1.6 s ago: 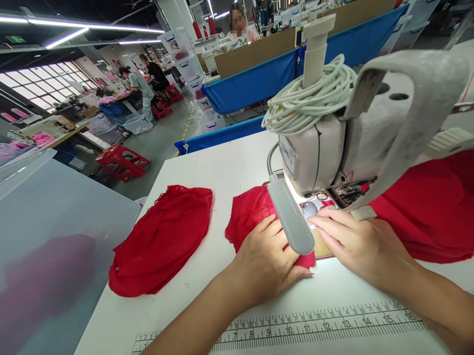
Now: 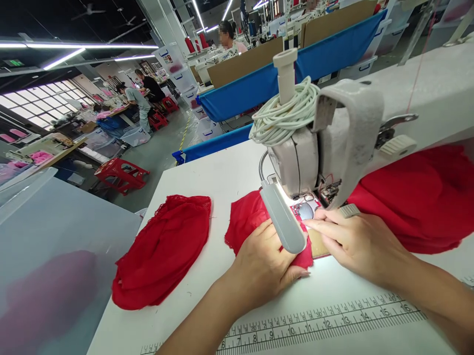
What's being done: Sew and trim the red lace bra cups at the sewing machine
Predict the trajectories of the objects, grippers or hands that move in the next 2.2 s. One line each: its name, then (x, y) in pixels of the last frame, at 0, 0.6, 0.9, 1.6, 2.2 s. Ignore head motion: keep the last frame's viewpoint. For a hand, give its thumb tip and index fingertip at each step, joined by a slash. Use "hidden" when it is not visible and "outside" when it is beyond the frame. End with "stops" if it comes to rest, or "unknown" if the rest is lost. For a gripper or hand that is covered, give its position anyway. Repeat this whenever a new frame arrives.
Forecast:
left hand: (316, 273)/(305, 240) (320, 276)/(303, 244) (320, 275)/(303, 242) (315, 268)/(301, 239) (310, 262)/(298, 238)
right hand: (331, 229)/(312, 232) (329, 229)/(318, 240) (328, 228)/(308, 232) (327, 226)/(309, 229) (327, 230)/(309, 234)

